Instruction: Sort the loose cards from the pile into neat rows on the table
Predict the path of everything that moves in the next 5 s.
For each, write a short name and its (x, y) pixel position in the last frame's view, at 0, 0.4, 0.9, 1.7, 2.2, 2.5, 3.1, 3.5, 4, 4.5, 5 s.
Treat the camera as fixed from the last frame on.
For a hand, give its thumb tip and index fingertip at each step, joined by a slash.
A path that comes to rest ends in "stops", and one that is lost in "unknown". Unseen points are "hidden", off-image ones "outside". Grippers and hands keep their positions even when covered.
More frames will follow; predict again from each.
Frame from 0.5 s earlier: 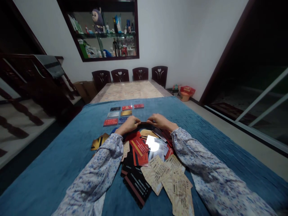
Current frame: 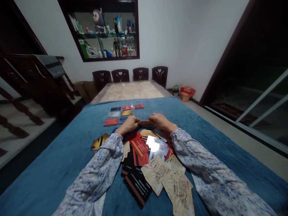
stack of gold cards: (144, 123) (143, 123) (144, 123) (144, 123) (144, 122) (144, 119) (140, 113) stops
left hand: (140, 124)/(138, 127) (137, 124)/(141, 123) (137, 124)/(140, 121) (137, 125)/(140, 121) (137, 125)/(140, 120) (137, 124)/(140, 119) (134, 119)/(135, 115) (134, 117)/(135, 114) stops
right hand: (147, 121)/(149, 123) (149, 121)/(146, 119) (148, 122)/(146, 119) (150, 126)/(146, 119) (149, 123)/(147, 118) (150, 122)/(147, 117) (146, 116)/(145, 115) (145, 115)/(144, 113) stops

